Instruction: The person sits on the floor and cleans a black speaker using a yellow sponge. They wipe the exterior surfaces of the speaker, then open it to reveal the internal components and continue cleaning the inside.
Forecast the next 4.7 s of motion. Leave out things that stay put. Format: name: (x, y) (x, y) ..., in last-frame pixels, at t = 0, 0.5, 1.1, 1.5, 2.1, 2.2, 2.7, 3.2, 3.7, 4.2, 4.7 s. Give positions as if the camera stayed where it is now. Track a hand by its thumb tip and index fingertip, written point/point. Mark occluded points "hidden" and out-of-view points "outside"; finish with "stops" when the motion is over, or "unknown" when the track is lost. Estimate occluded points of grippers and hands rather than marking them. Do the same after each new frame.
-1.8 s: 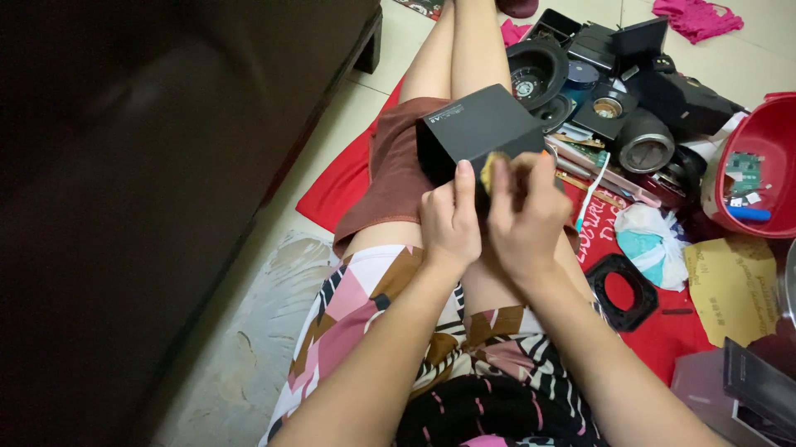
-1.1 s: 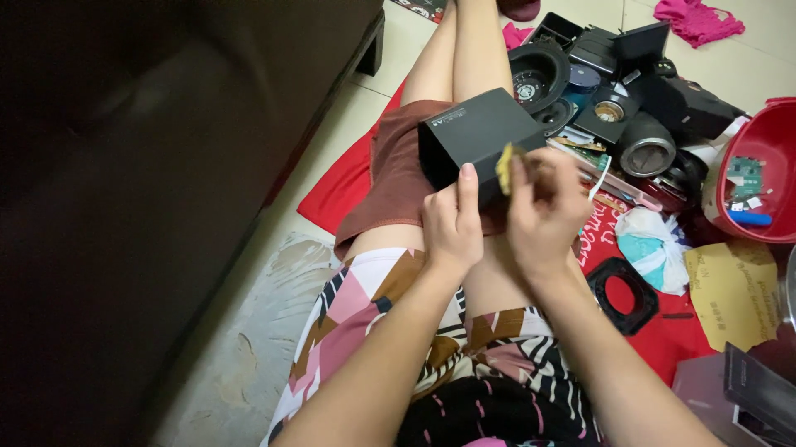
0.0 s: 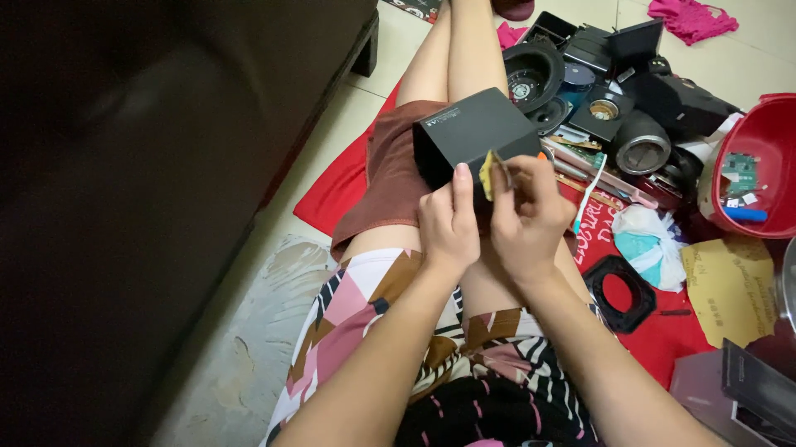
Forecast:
black speaker housing: (474, 142) (475, 142) (475, 147) (474, 150) (478, 149) (485, 145) (461, 153) stops
small yellow sponge: (490, 175) (508, 165) (531, 271) (550, 158) (553, 175) (513, 182) (496, 188) (527, 162) (511, 178) (510, 179) (525, 163)
left hand: (461, 169)/(474, 213) (462, 169)/(474, 214) (459, 170)/(475, 203) (460, 174)/(480, 205) (474, 186)/(463, 170) (477, 194)/(474, 171) (489, 212)/(486, 205) (486, 213)/(486, 202) (486, 212)/(488, 205) stops
right hand: (498, 164)/(502, 169) (518, 152)/(522, 157) (538, 260)/(544, 261) (563, 143)/(567, 139) (564, 160)/(567, 165) (524, 168)/(533, 171) (497, 184)/(502, 181) (530, 155)/(536, 150) (513, 172)/(517, 168) (513, 175)/(517, 170) (529, 157)/(533, 151)

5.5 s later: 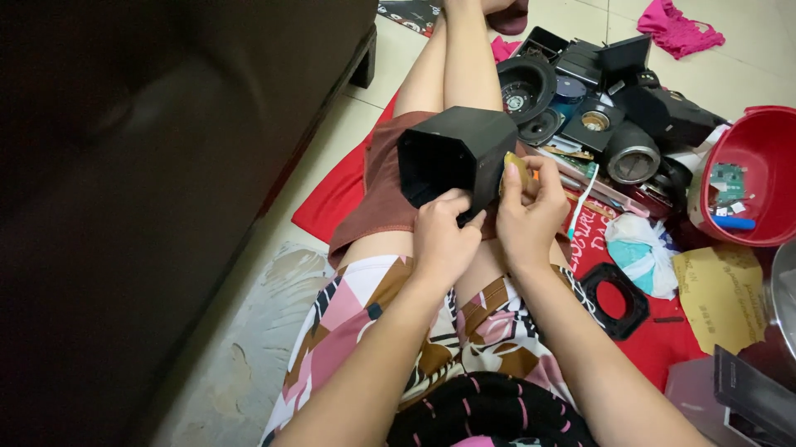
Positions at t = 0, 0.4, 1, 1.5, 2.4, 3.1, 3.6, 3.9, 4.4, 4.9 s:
small yellow sponge: (515, 171) (512, 172) (504, 180) (512, 172) (507, 178) (509, 174) (516, 182) (510, 187) (495, 196) (509, 178)
left hand: (482, 215)/(482, 212) (483, 214)/(484, 212) (482, 214)/(482, 214) (483, 214)/(484, 213) (483, 215)/(485, 212) (482, 214)/(480, 215) (480, 225)/(482, 227) (489, 220)/(475, 235) (490, 220)/(475, 228) (479, 223)/(481, 220)
right hand: (520, 165)/(522, 163) (517, 166)/(520, 161) (505, 178)/(509, 173) (514, 167)/(513, 165) (507, 174)/(508, 172) (508, 166)/(510, 165) (520, 156)/(507, 181) (531, 157)/(509, 187) (514, 164)/(502, 201) (524, 157)/(514, 189)

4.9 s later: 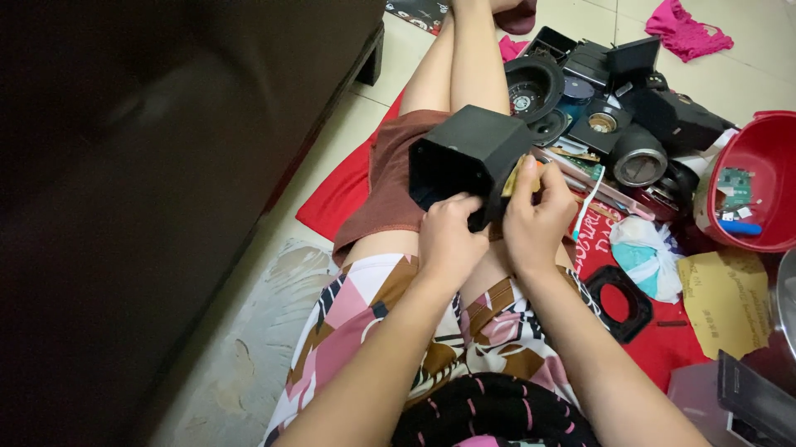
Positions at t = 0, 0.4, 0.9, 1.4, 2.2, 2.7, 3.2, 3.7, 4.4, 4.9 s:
small yellow sponge: (516, 178) (525, 164) (531, 162) (518, 171) (522, 170) (519, 173) (514, 175) (512, 173) (509, 171) (504, 172)
right hand: (532, 156)/(521, 189) (521, 165)/(521, 174) (528, 161)/(527, 172) (515, 168)/(514, 179) (520, 171)/(521, 178) (519, 172)/(515, 181) (513, 173)/(510, 188) (512, 171)/(508, 183) (509, 169)/(505, 179) (507, 173)/(512, 177)

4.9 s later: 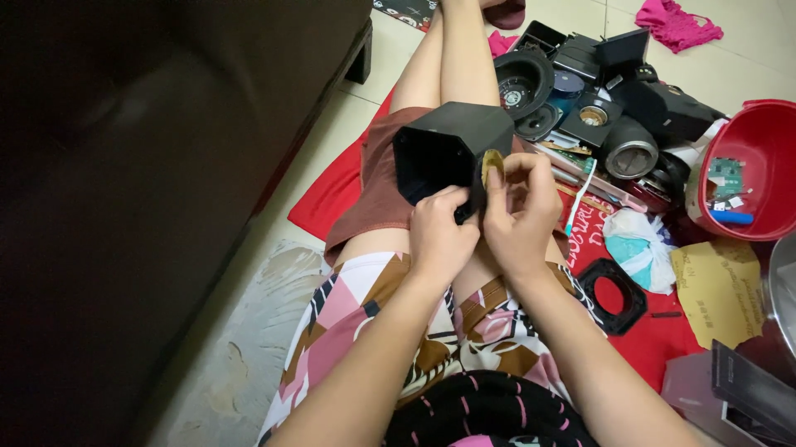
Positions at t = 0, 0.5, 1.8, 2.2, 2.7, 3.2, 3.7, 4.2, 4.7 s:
small yellow sponge: (493, 166) (495, 164) (500, 165) (509, 161) (506, 166) (505, 167) (502, 170) (501, 173) (508, 167)
right hand: (495, 167)/(500, 171) (498, 168)/(505, 157) (497, 170)/(502, 150) (504, 163)/(511, 143) (499, 168)/(507, 149) (501, 160)/(513, 153) (494, 160)/(511, 155) (498, 162)/(507, 160) (505, 161)/(504, 156)

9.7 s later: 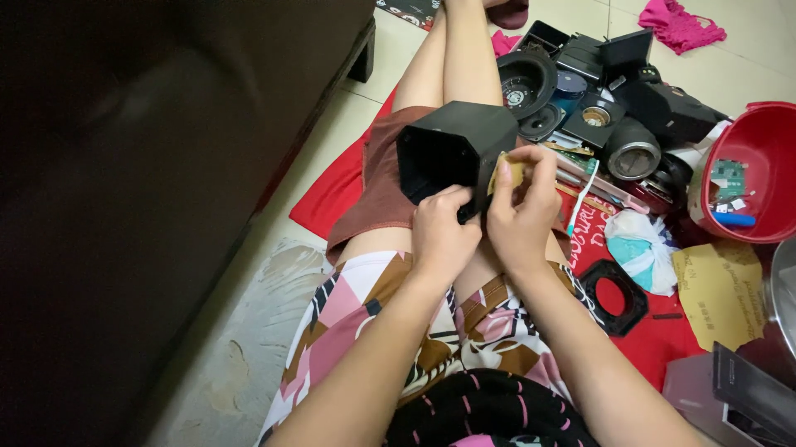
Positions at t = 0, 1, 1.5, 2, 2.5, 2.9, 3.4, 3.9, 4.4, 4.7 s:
small yellow sponge: (509, 171) (508, 174) (526, 171) (528, 170) (515, 171) stops
left hand: (473, 212)/(480, 209) (478, 221)/(478, 212) (499, 208)/(483, 215) (509, 212)/(484, 211) (504, 216)/(484, 209) stops
right hand: (508, 160)/(511, 153) (510, 165)/(517, 156) (534, 166)/(545, 156) (535, 165)/(549, 157) (526, 161)/(539, 152) (521, 160)/(535, 150) (524, 162)/(537, 154) (529, 164)/(539, 155) (523, 164)/(534, 154) (523, 164)/(532, 155)

